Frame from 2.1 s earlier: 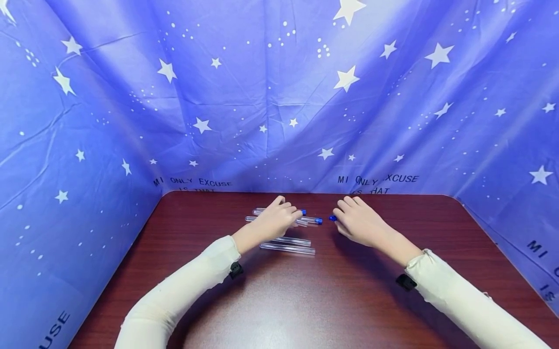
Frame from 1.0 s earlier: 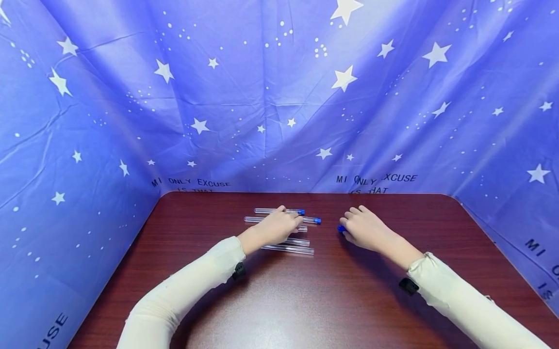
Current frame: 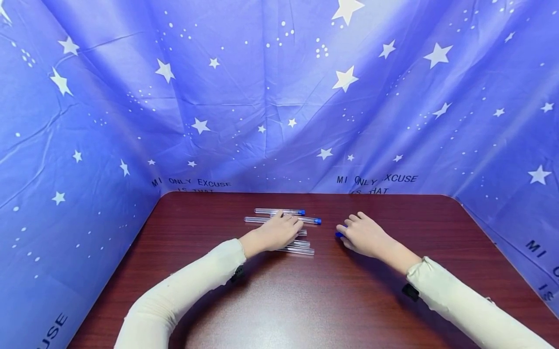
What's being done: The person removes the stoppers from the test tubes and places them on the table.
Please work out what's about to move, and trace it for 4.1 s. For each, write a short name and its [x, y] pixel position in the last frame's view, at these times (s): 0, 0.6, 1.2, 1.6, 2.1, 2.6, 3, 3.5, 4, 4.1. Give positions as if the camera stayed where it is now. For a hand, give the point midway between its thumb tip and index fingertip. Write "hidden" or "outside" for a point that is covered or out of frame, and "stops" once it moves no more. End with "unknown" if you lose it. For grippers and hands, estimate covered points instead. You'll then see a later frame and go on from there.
left hand: [306, 231] [304, 234] [303, 235] [301, 235] [302, 236] [302, 237] [302, 235] [294, 216] [280, 216] [279, 218]
right hand: [351, 236] [353, 240] [352, 238] [354, 235] [355, 235] [354, 235] [351, 233] [334, 223] [311, 221] [308, 220]

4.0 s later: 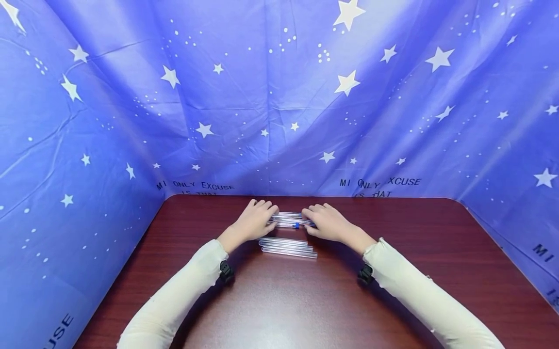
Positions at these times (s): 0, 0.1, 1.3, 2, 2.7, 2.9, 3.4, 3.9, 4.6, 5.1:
clear test tube: [273, 224] [273, 224] [274, 226] [274, 228] [272, 222] [272, 217] [274, 204] [276, 197] [277, 200] [276, 209]
blue stopper: [297, 226] [297, 226] [298, 228] [298, 230] [296, 224] [296, 220] [300, 207] [307, 201] [306, 206] [306, 215]
left hand: [283, 219] [282, 220] [283, 229] [288, 232] [289, 225] [289, 222] [301, 208] [308, 201] [309, 205] [306, 216]
right hand: [314, 224] [311, 223] [307, 231] [307, 234] [306, 227] [307, 224] [311, 211] [314, 205] [316, 210] [317, 220]

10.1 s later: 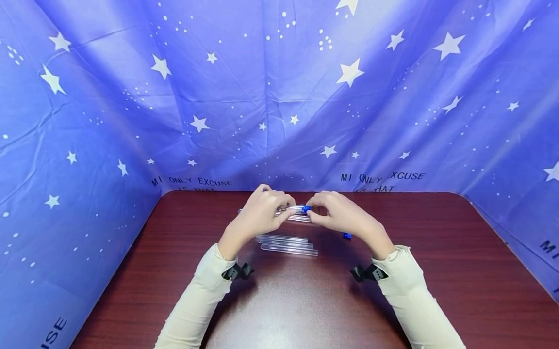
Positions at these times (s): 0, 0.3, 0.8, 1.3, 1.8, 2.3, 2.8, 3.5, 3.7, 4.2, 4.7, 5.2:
clear test tube: [271, 210] [270, 209] [271, 204] [275, 197] [280, 202] [280, 207] [279, 206] [276, 207] [277, 208] [277, 210] [274, 217] [275, 219]
blue stopper: [306, 209] [305, 209] [304, 208] [310, 201] [314, 204] [315, 210] [316, 212] [327, 221] [331, 222] [334, 228] [339, 236] [342, 243]
right hand: [314, 213] [314, 213] [314, 213] [320, 206] [325, 208] [326, 214] [329, 216] [340, 223] [342, 225] [345, 229] [350, 238] [355, 245]

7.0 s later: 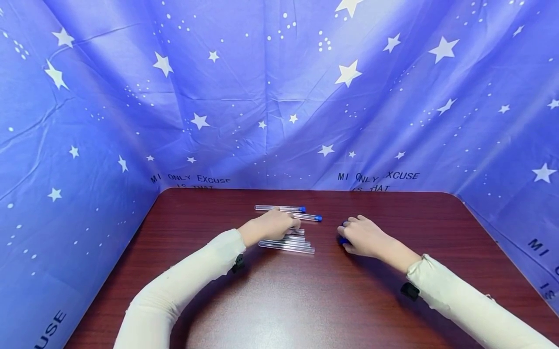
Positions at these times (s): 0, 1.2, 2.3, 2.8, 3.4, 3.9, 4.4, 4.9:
left hand: [300, 233] [302, 233] [299, 212] [296, 214] [295, 218] [295, 221] [294, 221] [292, 214]
right hand: [354, 243] [354, 239] [332, 219] [328, 218] [329, 222] stops

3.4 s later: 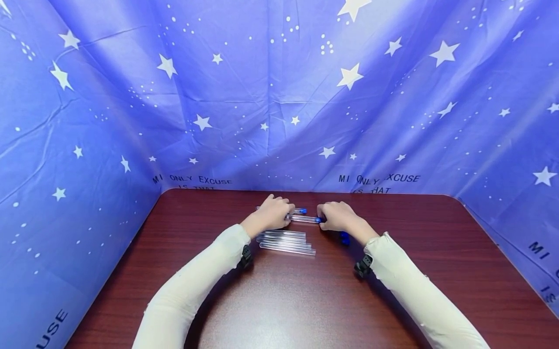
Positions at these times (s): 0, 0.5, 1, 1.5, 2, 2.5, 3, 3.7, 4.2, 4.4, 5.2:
clear test tube: [295, 218] [295, 220] [295, 221] [293, 216] [291, 201] [286, 196] [283, 196] [281, 200] [279, 207] [278, 206] [275, 202]
blue stopper: [319, 220] [318, 222] [318, 223] [317, 219] [318, 205] [316, 202] [316, 200] [315, 207] [312, 211] [311, 210] [308, 201]
left hand: [296, 220] [296, 222] [295, 222] [293, 216] [300, 204] [314, 201] [320, 202] [317, 208] [315, 213] [314, 211] [307, 204]
right hand: [330, 224] [329, 225] [329, 226] [326, 223] [327, 209] [325, 207] [325, 204] [323, 212] [321, 215] [321, 215] [316, 205]

